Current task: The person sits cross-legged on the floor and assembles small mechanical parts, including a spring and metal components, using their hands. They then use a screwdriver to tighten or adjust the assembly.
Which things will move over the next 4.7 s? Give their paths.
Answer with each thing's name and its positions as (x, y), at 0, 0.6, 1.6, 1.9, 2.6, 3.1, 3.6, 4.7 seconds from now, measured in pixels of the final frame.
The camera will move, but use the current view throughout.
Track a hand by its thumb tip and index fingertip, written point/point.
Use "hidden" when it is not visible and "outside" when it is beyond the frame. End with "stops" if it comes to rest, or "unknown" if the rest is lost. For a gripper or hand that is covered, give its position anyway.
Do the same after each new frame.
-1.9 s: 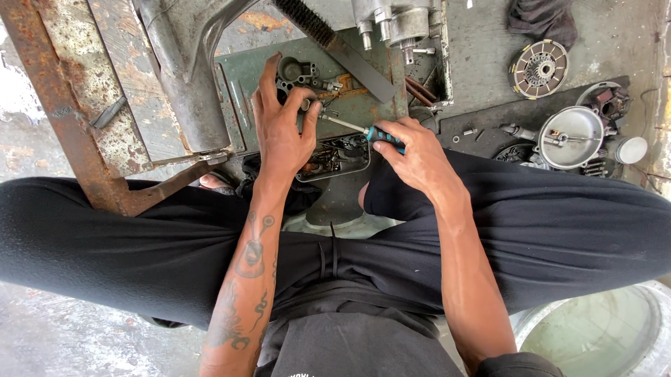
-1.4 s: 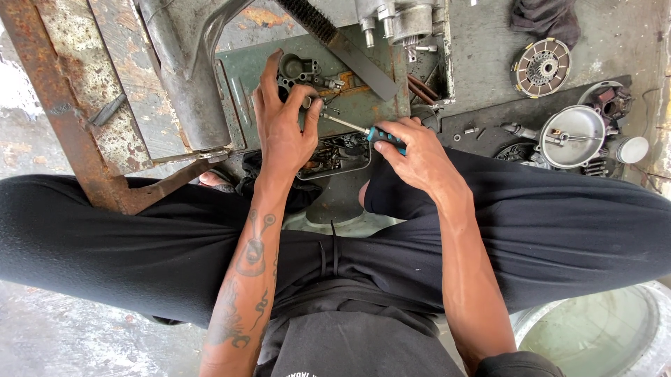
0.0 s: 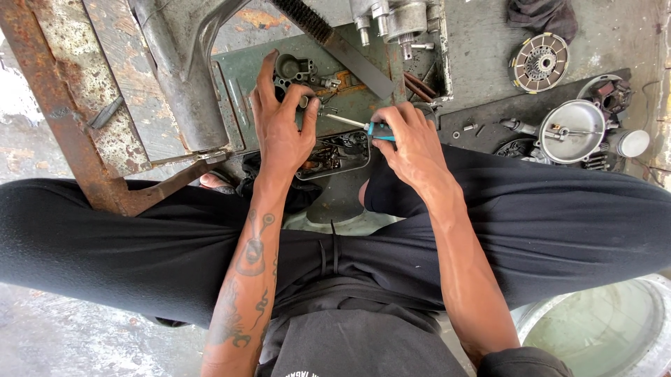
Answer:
teal and black screwdriver: (368, 128) (369, 126) (363, 136) (361, 137) (361, 134) (361, 136) stops
left hand: (316, 99)/(311, 94) (316, 98)/(312, 94) (303, 115)/(311, 98) (302, 126)/(313, 100) (317, 111)/(311, 97) stops
right hand: (376, 146)/(377, 120) (377, 141)/(375, 118) (367, 150)/(377, 133) (364, 153)/(376, 135) (365, 151)/(375, 133) (365, 146)/(373, 138) (362, 155)/(371, 143) (361, 149)/(369, 144)

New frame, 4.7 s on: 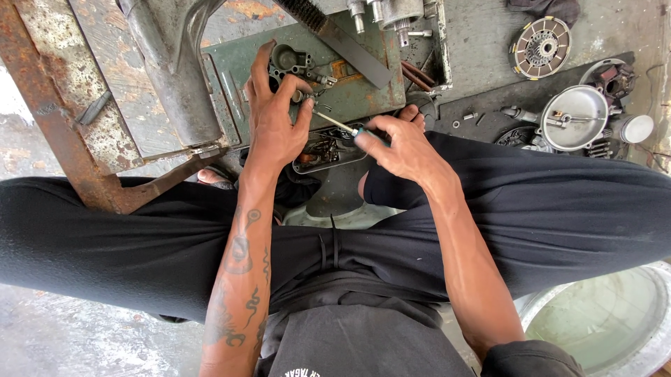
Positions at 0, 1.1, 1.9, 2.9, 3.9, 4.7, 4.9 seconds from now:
teal and black screwdriver: (355, 133) (357, 131) (356, 135) (359, 132) (358, 140) (364, 147) (361, 132)
left hand: (310, 102)/(307, 91) (300, 118)/(311, 93) (314, 107)/(308, 93) (312, 100)/(306, 90) stops
right hand: (358, 144)/(367, 139) (362, 140)/(368, 138) (356, 148)/(365, 142) (365, 154)/(371, 129) (365, 134)/(366, 150) (377, 127)/(375, 163) (367, 149)/(378, 135)

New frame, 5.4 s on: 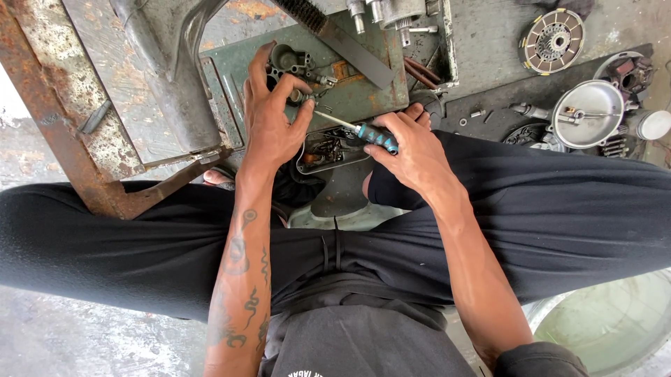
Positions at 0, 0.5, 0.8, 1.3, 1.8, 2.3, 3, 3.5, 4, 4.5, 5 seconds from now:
right hand: (368, 152)/(378, 127) (369, 151)/(380, 125) (360, 141)/(369, 143) (366, 152)/(380, 132) (367, 150)/(379, 124) (365, 134)/(362, 150) (367, 138)/(379, 118) (367, 137)/(375, 118) (367, 136)/(375, 115) (374, 127)/(370, 144) (367, 141)/(378, 117)

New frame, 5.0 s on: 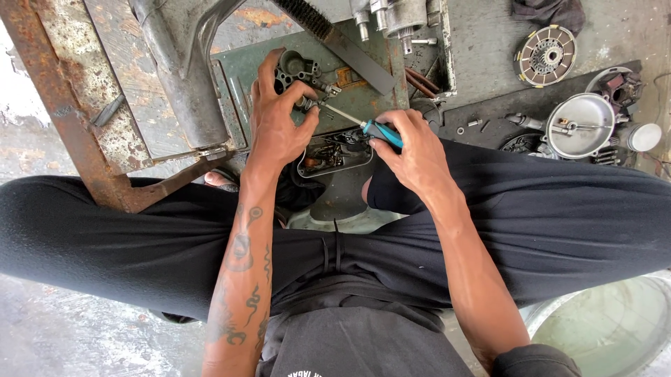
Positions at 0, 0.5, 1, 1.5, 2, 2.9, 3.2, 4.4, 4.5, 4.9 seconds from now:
right hand: (372, 144)/(383, 121) (372, 142)/(380, 123) (376, 135)/(376, 146) (371, 145)/(382, 121) (370, 145)/(382, 121) (372, 147)/(373, 131) (363, 154)/(367, 131) (363, 149)/(365, 127) (362, 147)/(364, 130) (366, 147)/(371, 130)

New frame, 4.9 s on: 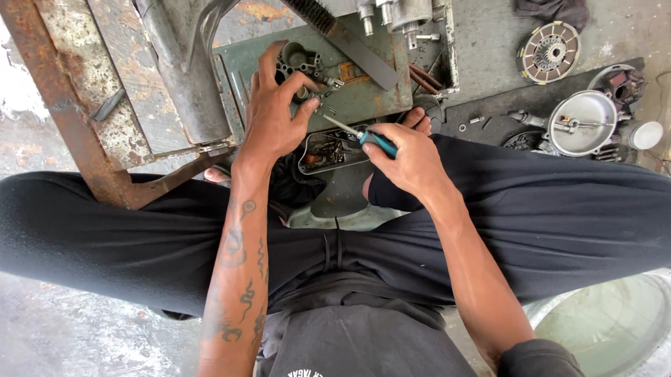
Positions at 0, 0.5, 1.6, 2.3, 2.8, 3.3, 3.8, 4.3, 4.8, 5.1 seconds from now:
small grey metal carburetor body: (300, 68) (298, 70) (302, 73) (304, 79) stops
left hand: (318, 104)/(314, 92) (317, 104)/(313, 95) (313, 115)/(316, 97) (305, 113)/(315, 101) (309, 121)/(315, 96) (312, 122)/(314, 102) (315, 122)/(314, 98) (313, 121)/(315, 103) (314, 127)/(312, 103) (318, 120)/(315, 101)
right hand: (367, 147)/(373, 129) (363, 152)/(369, 130) (364, 150)/(368, 128) (360, 154)/(360, 140) (357, 151)/(364, 133) (356, 155)/(361, 137) (354, 155)/(360, 140) (354, 155)/(358, 140) (356, 155)/(358, 149) (367, 154)/(375, 136)

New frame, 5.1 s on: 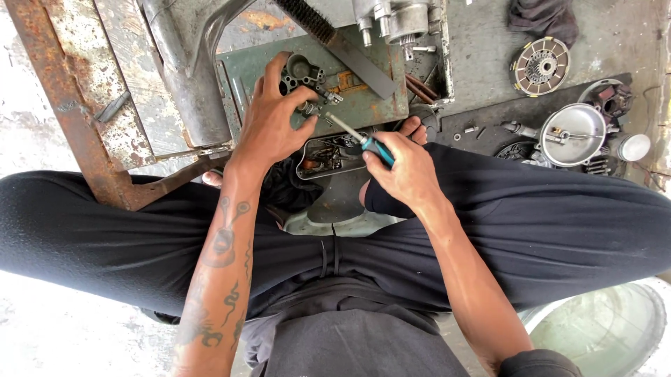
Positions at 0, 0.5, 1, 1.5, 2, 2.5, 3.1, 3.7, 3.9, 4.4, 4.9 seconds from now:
teal and black screwdriver: (366, 141) (361, 138) (362, 139) (363, 139) (363, 136) (360, 143) (363, 151) (355, 145) (356, 144) (355, 150) (381, 134)
left hand: (317, 121)/(315, 102) (317, 119)/(316, 104) (318, 122)/(317, 106) (319, 121)/(319, 104) (320, 126)/(320, 106) (318, 125)/(316, 108) (303, 124)/(316, 99) (312, 126)/(315, 99) (314, 127)/(317, 100) (308, 124)/(315, 105) (321, 128)/(314, 103)
right hand: (365, 156)/(373, 139) (363, 150)/(366, 132) (364, 151)/(367, 133) (364, 151)/(367, 133) (362, 145)/(367, 126) (359, 151)/(362, 136) (364, 163)/(367, 143) (358, 161)/(364, 140) (357, 158)/(362, 139) (353, 160)/(358, 145) (380, 149)/(384, 133)

